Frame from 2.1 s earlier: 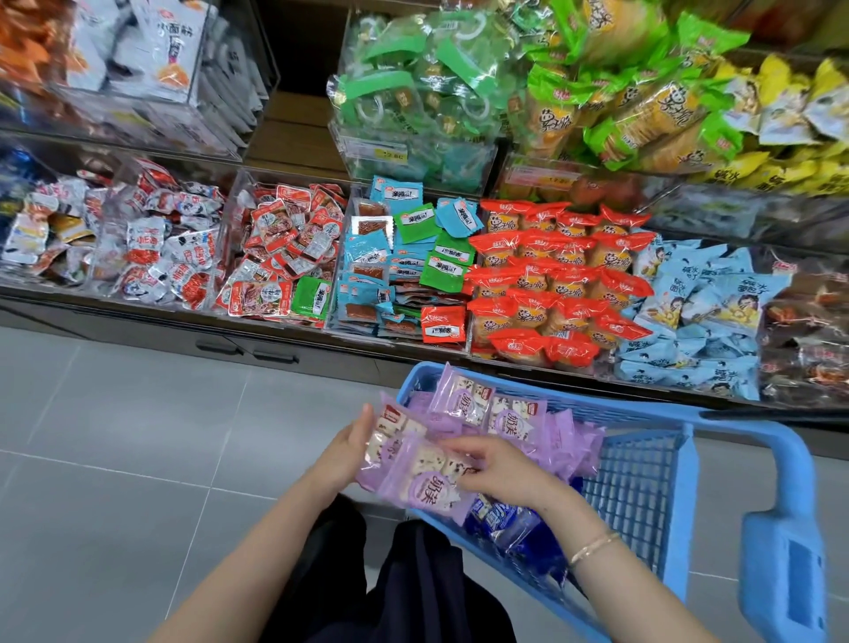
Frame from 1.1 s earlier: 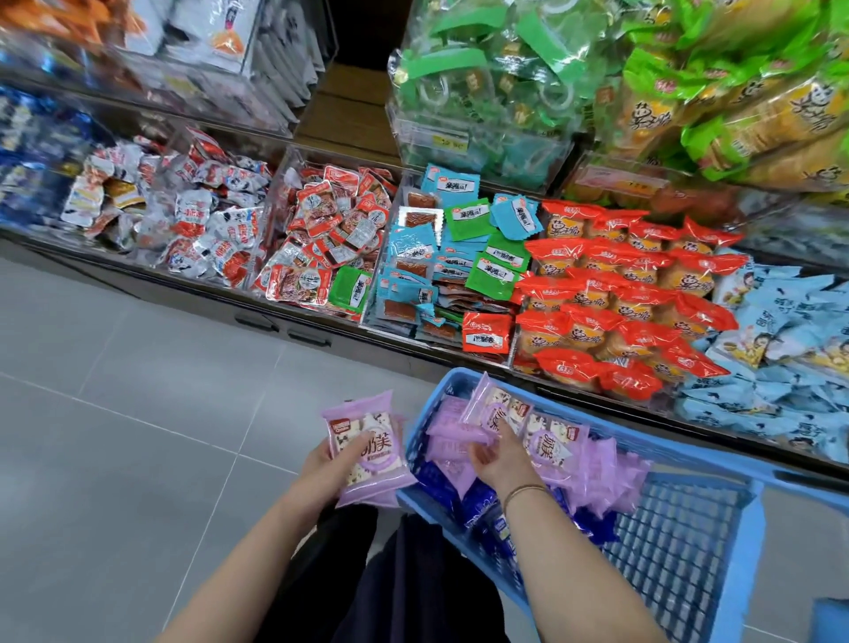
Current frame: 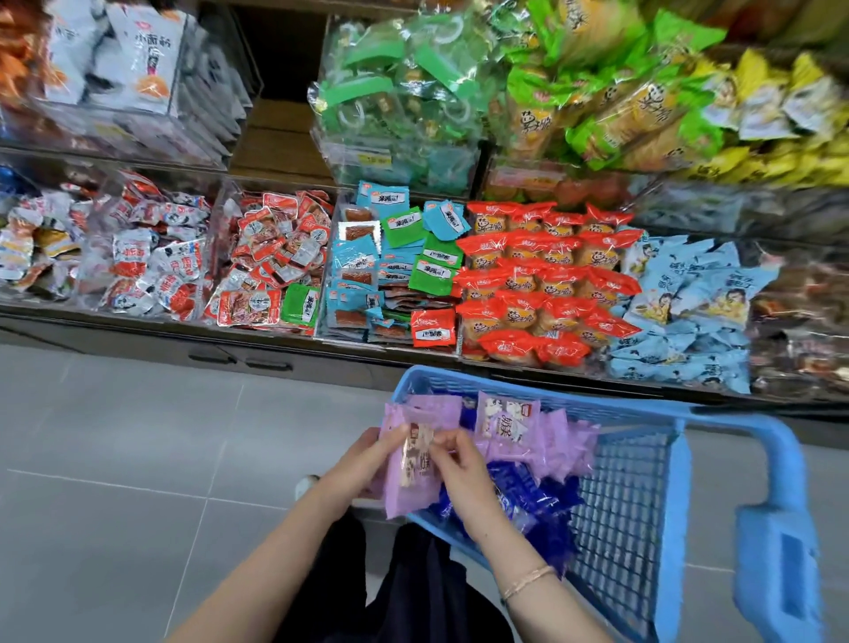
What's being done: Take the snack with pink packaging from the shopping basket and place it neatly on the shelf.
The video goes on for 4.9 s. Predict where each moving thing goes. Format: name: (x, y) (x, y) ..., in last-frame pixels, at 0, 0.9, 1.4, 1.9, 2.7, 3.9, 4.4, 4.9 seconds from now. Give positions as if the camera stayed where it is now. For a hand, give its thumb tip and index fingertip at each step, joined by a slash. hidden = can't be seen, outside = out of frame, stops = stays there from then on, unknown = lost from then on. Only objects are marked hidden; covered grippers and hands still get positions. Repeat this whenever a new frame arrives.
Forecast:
stack of pink snack packets: (395, 464) (418, 446) (337, 459) (260, 428) (74, 215) outside outside outside
pink snack packet: (414, 457) (424, 429) (338, 444) (250, 413) (1, 175) outside outside outside
pink snack packet: (507, 424) (507, 424) (507, 419) (485, 425) (178, 132) outside stops
left hand: (410, 424)/(412, 439) (430, 444)/(412, 429) (343, 458)/(331, 448) (254, 431)/(261, 421) (34, 201)/(79, 209) outside outside outside
right hand: (431, 444)/(432, 450) (451, 424)/(448, 423) (502, 440)/(518, 434) (488, 439)/(485, 440) (245, 173)/(243, 161) outside outside outside

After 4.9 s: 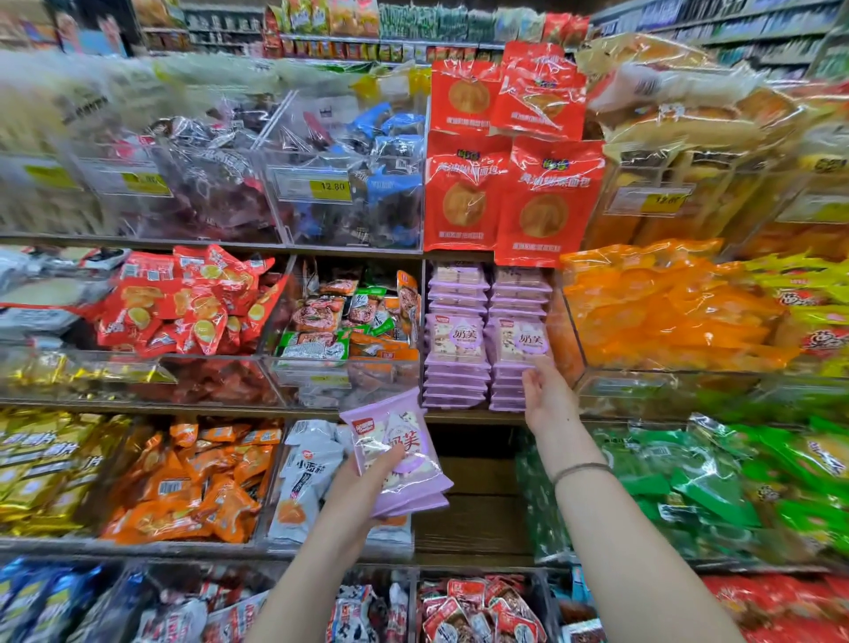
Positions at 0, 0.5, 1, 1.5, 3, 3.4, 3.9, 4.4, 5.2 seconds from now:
stack of pink snack packets: (397, 455) (416, 459) (397, 454) (384, 453) (523, 326) (523, 326) (523, 326) (523, 326) hidden
pink snack packet: (395, 448) (415, 447) (481, 367) (455, 328) (459, 326) (459, 326) (459, 326) (459, 326) hidden
left hand: (408, 442)/(396, 439) (373, 436)/(415, 449) (370, 445)/(390, 445) (361, 443)/(379, 439) (414, 369)/(397, 372) (416, 373)/(397, 359) outside outside outside
right hand: (531, 360)/(533, 362) (438, 449)/(444, 446) (505, 375)/(508, 369) (468, 334)/(476, 338) (516, 394)/(509, 390) (515, 375)/(512, 389) outside outside outside

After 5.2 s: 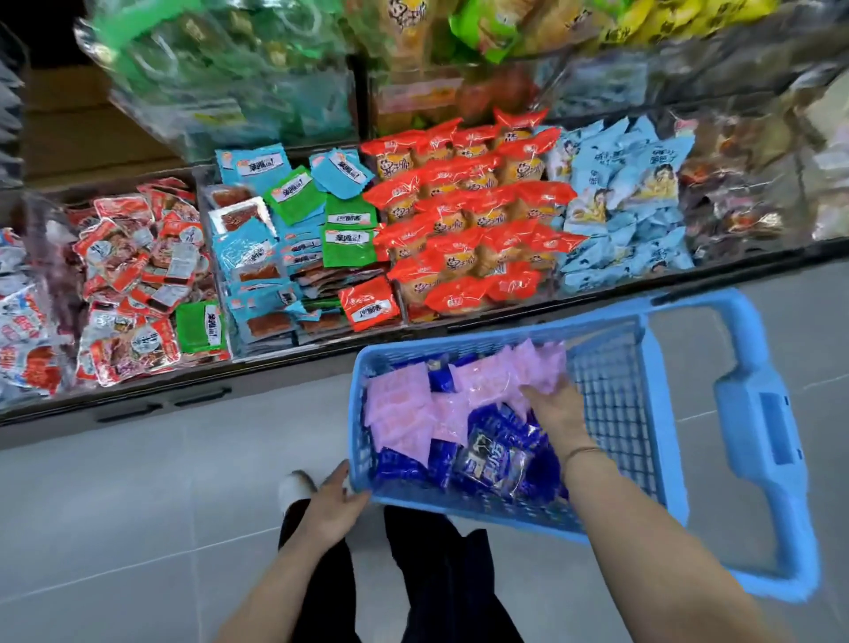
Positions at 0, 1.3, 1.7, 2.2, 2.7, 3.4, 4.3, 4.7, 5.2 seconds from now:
stack of pink snack packets: (511, 375) (421, 458) (397, 454) (299, 463) (235, 484) (293, 466) (272, 472) (282, 446) (255, 471)
pink snack packet: hidden (433, 414) (460, 412) (301, 451) (246, 472) hidden hidden hidden hidden
pink snack packet: (398, 394) (398, 394) (398, 394) (398, 394) (402, 390) (304, 437) (288, 434) hidden hidden
pink snack packet: hidden hidden hidden (394, 423) (394, 417) (378, 431) (350, 460) (304, 408) (270, 452)
pink snack packet: hidden hidden hidden hidden hidden (421, 443) (421, 443) (409, 426) (399, 415)
left hand: (367, 494)/(358, 471) (406, 404)/(425, 404) (368, 395)/(409, 401) (303, 456)/(300, 438) (241, 470)/(245, 451) (311, 436)/(330, 421) (280, 425)/(294, 426) (286, 424)/(288, 417) (260, 467)/(264, 452)
right hand: (522, 393)/(542, 379) (436, 443)/(444, 402) (452, 415)/(478, 367) (417, 401)/(417, 401) (405, 401)/(418, 388) (359, 489)/(312, 463) (353, 437)/(305, 396) (313, 393)/(332, 386) (414, 411)/(423, 418)

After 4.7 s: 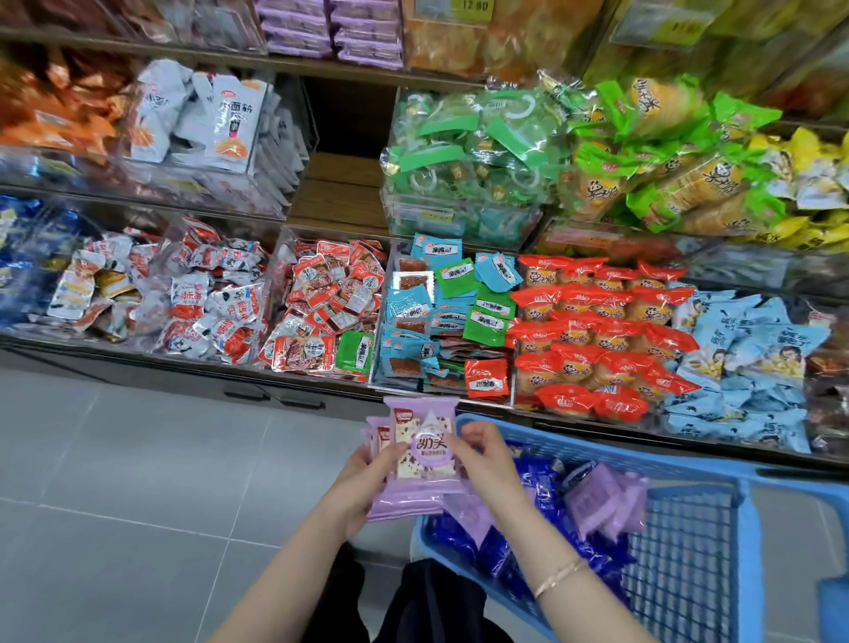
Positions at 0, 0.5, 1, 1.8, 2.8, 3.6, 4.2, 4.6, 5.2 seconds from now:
stack of pink snack packets: (409, 467) (373, 482) (327, 483) (175, 394) (173, 146) outside outside outside outside
pink snack packet: (424, 444) (377, 469) (327, 469) (150, 374) (152, 122) outside outside outside outside
pink snack packet: (492, 496) (473, 484) (483, 475) (228, 370) (295, 125) outside outside outside outside
left hand: (410, 450)/(404, 446) (371, 478)/(371, 468) (324, 473)/(329, 466) (184, 393)/(211, 372) (146, 116)/(170, 130) outside outside outside outside
right hand: (439, 435)/(452, 435) (491, 486)/(495, 496) (500, 478)/(504, 471) (238, 404)/(234, 390) (296, 71)/(298, 74) outside outside outside outside

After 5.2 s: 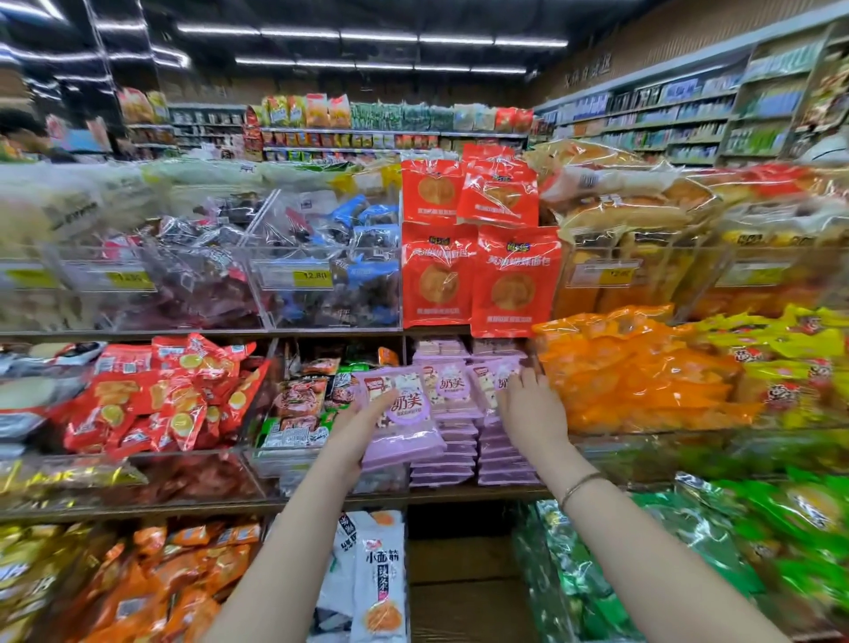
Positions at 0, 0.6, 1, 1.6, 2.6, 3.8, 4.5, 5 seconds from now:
stack of pink snack packets: (397, 416) (397, 417) (400, 421) (397, 423) (437, 366) (441, 369) (456, 378) hidden
pink snack packet: hidden hidden hidden (399, 417) (481, 364) (509, 370) (521, 376) hidden
pink snack packet: (397, 410) (397, 409) (404, 405) (443, 374) hidden hidden hidden hidden
left hand: (401, 387)/(374, 395) (398, 382)/(371, 395) (381, 370)/(383, 401) (370, 391)/(367, 406) (447, 345)/(450, 363) (452, 433)/(450, 361) (467, 499)/(457, 493) outside
right hand: (500, 387)/(510, 377) (476, 425)/(485, 369) (411, 412)/(423, 398) (463, 369)/(470, 378) (504, 356)/(504, 345) (511, 410)/(495, 355) (548, 502)/(546, 483) outside

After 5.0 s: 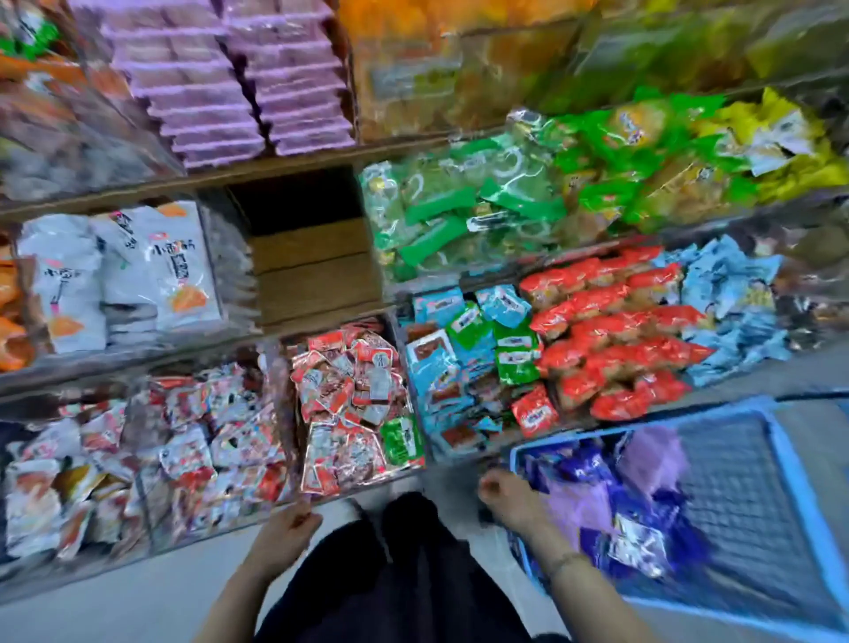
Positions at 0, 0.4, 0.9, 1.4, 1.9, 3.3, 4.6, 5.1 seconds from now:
bunch of pink snack packets: (577, 510) (577, 510) (577, 510) (568, 518) (574, 511) (583, 540) (488, 610) (353, 581)
left hand: (316, 522)/(309, 540) (357, 562)/(351, 578) (460, 635)/(466, 639) (536, 550)/(532, 543) (554, 525)/(558, 529) (588, 546)/(573, 534) (510, 624)/(490, 576) (376, 629)/(361, 554)
right hand: (484, 490)/(483, 498) (560, 587)/(560, 611) (643, 595)/(642, 609) (584, 532)/(581, 527) (587, 528)/(586, 526) (619, 575)/(593, 528) (526, 608)/(502, 588) (398, 563)/(400, 535)

